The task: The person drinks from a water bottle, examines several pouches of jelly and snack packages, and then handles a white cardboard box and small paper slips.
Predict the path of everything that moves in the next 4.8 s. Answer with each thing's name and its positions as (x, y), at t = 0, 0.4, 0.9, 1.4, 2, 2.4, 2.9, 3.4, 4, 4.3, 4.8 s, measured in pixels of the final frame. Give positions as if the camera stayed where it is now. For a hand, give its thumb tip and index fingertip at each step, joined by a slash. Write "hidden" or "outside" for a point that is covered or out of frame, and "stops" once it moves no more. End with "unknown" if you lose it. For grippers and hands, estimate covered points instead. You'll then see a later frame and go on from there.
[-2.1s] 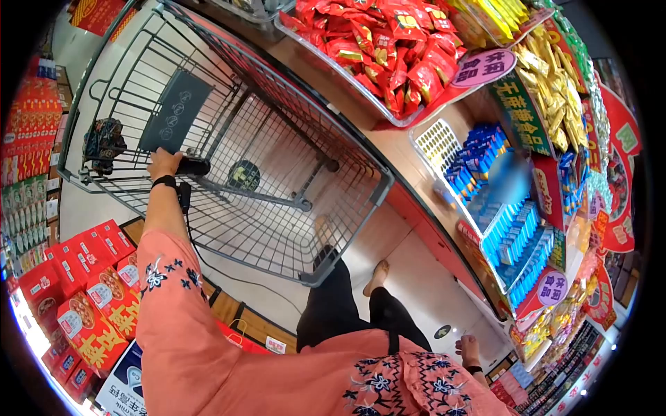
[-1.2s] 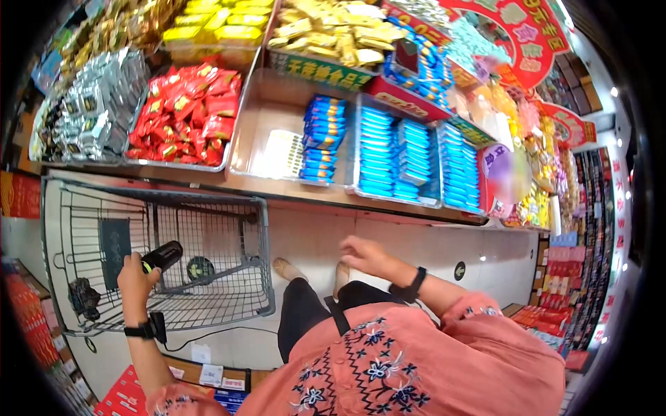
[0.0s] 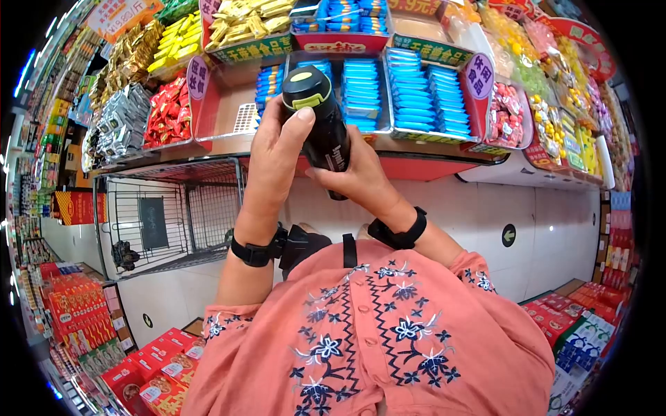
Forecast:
black water bottle with green flip lid: (323, 130) (344, 145) (406, 236) (469, 349) (480, 348) (490, 333) (492, 327) (488, 339) (493, 345) stops
left hand: (307, 109)/(309, 93) (343, 140)/(332, 117) (417, 267)/(408, 181) (441, 365)/(462, 347) (430, 199)/(426, 163) (436, 176)/(434, 148) (441, 174)/(440, 154) (445, 197)/(448, 178) (455, 225)/(462, 205) (460, 239)/(465, 218) (455, 287)/(467, 259)
right hand: (311, 173)/(332, 136) (331, 190)/(348, 144) (386, 252)/(406, 174) (437, 321)/(449, 253) (450, 321)/(456, 260) (450, 302)/(466, 242) (454, 306)/(466, 240) (454, 320)/(461, 251) (453, 317)/(469, 261) (452, 320)/(471, 260) (454, 319)/(465, 257)

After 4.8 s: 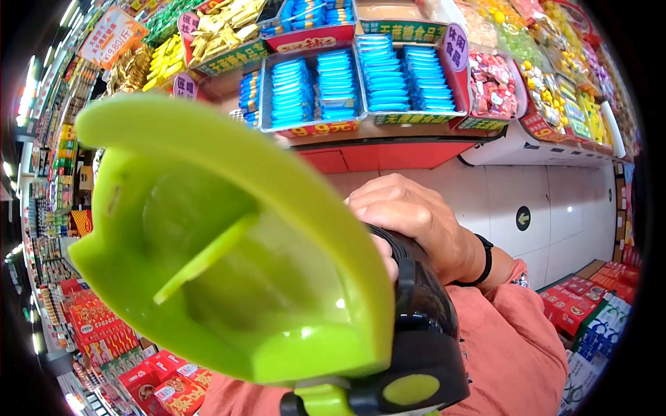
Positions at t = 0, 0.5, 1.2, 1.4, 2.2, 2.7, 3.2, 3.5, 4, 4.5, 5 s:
black water bottle with green flip lid: (408, 333) (397, 327) (408, 333) (410, 335) (421, 331) (421, 320) (350, 229) (237, 161) (185, 167) (166, 191) (155, 199)
left hand: (268, 234)/(327, 212) (242, 309)/(312, 275) unknown
right hand: (374, 298)/(360, 218) (363, 294)/(350, 213) (369, 294)/(363, 222) (364, 268)/(369, 225) (382, 298)/(376, 222) (385, 296)/(373, 213) (361, 256)/(354, 179) (302, 235)/(296, 164) (234, 219)/(234, 171) (211, 215)/(207, 181) (220, 196)/(227, 166)

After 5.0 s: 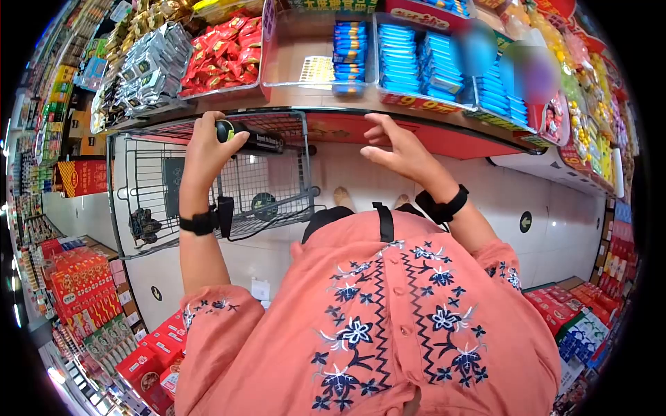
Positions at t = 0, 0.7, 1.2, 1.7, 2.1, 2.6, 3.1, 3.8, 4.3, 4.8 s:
black water bottle with green flip lid: (251, 139) (280, 129) (282, 128) (268, 131) (271, 130) (282, 134) stops
left hand: (243, 136)/(222, 118) (289, 133)/(276, 119) (293, 129)/(275, 116) (279, 133)/(262, 120) (276, 130)/(261, 122) (449, 140)/(439, 128) (535, 171)/(531, 157) (559, 133)/(553, 115) (560, 132)/(553, 114) (573, 142)/(564, 125)
right hand: (365, 154)/(369, 118) (407, 165)/(414, 148) (417, 166)/(424, 155) (420, 168)/(425, 158) (439, 170)/(441, 162) (500, 184)/(497, 176) (525, 202)/(521, 198) (566, 163)/(563, 161) (569, 128)/(569, 122) (562, 124)/(561, 116)

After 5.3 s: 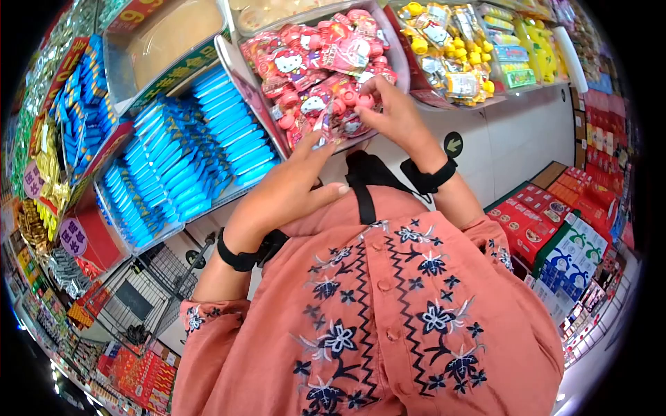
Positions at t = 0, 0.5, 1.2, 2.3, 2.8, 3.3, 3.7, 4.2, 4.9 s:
gray wire shopping cart: (146, 291) (146, 291) (146, 291) (146, 291) (146, 291) (144, 296) (145, 293) (153, 292) (174, 290)
pink cartoon jelly pouch: (353, 118) (366, 124) (349, 109) stops
left hand: (344, 191)/(332, 143) (337, 179)/(321, 138) (324, 155)/(308, 124) (238, 243)/(239, 246) (202, 272)/(192, 273) (170, 285)/(163, 289) (172, 281)/(165, 285) (185, 284)/(180, 289) (212, 273)/(209, 272)
right hand: (361, 110)/(366, 92) (376, 128)/(379, 112) (364, 90)/(375, 75) (364, 145)/(368, 137) (332, 169)/(338, 156) (340, 150)/(341, 140) (344, 147)/(341, 134) (341, 149)/(338, 142) (334, 154)/(339, 142)

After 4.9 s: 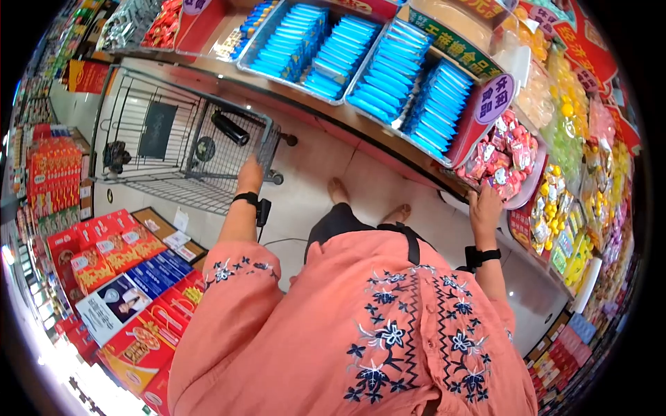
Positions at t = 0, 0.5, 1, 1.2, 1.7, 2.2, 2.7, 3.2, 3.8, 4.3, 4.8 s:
black water bottle with green flip lid: (230, 129) (230, 129) (230, 129) (230, 129) (230, 129) (230, 129) (268, 134) (247, 152) (231, 194) (230, 193) (245, 199)
gray wire shopping cart: (189, 140) (216, 158) (243, 170) (251, 172) (263, 181) stops
left hand: (259, 164)/(256, 160) (302, 186)/(299, 181) (343, 201)/(338, 194) (356, 202)/(350, 193) (329, 172)/(323, 173) (267, 160)/(267, 172) (264, 128)/(268, 139) (251, 151)/(238, 158) (233, 190)/(225, 202) (241, 187)/(242, 197) (384, 191)/(364, 178)

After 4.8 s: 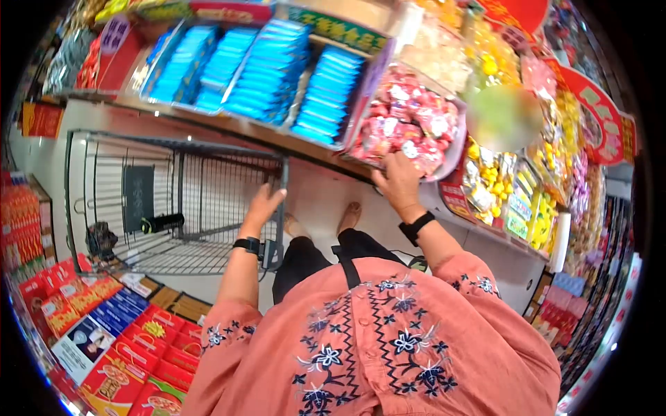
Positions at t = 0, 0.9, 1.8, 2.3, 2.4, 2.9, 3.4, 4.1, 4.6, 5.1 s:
pink cartoon jelly pouch: (411, 153) (411, 153) (411, 153) (411, 153) (411, 153) (411, 153) (428, 150) (423, 142) (427, 136) (427, 136)
pink cartoon jelly pouch: hidden (400, 96) (400, 96) (400, 96) (400, 96) (400, 96) (400, 96) (400, 96) (412, 101) (409, 117)
left hand: (283, 191)/(268, 184) (303, 205)/(293, 195) (339, 176)/(331, 174) (424, 163)/(420, 140) (419, 164)/(413, 139) (417, 162)/(407, 127) (435, 163)/(428, 130) (429, 156)/(425, 142) (429, 111)/(419, 92) (428, 107)/(417, 102)
right hand: (376, 171)/(386, 164) (428, 164)/(442, 142) (424, 154)/(436, 143) (426, 150)/(436, 142) (424, 149)/(434, 140) (426, 150)/(439, 142) (443, 154)/(446, 147) (443, 150)/(445, 146) (453, 144)/(457, 135) (463, 142)/(467, 133)

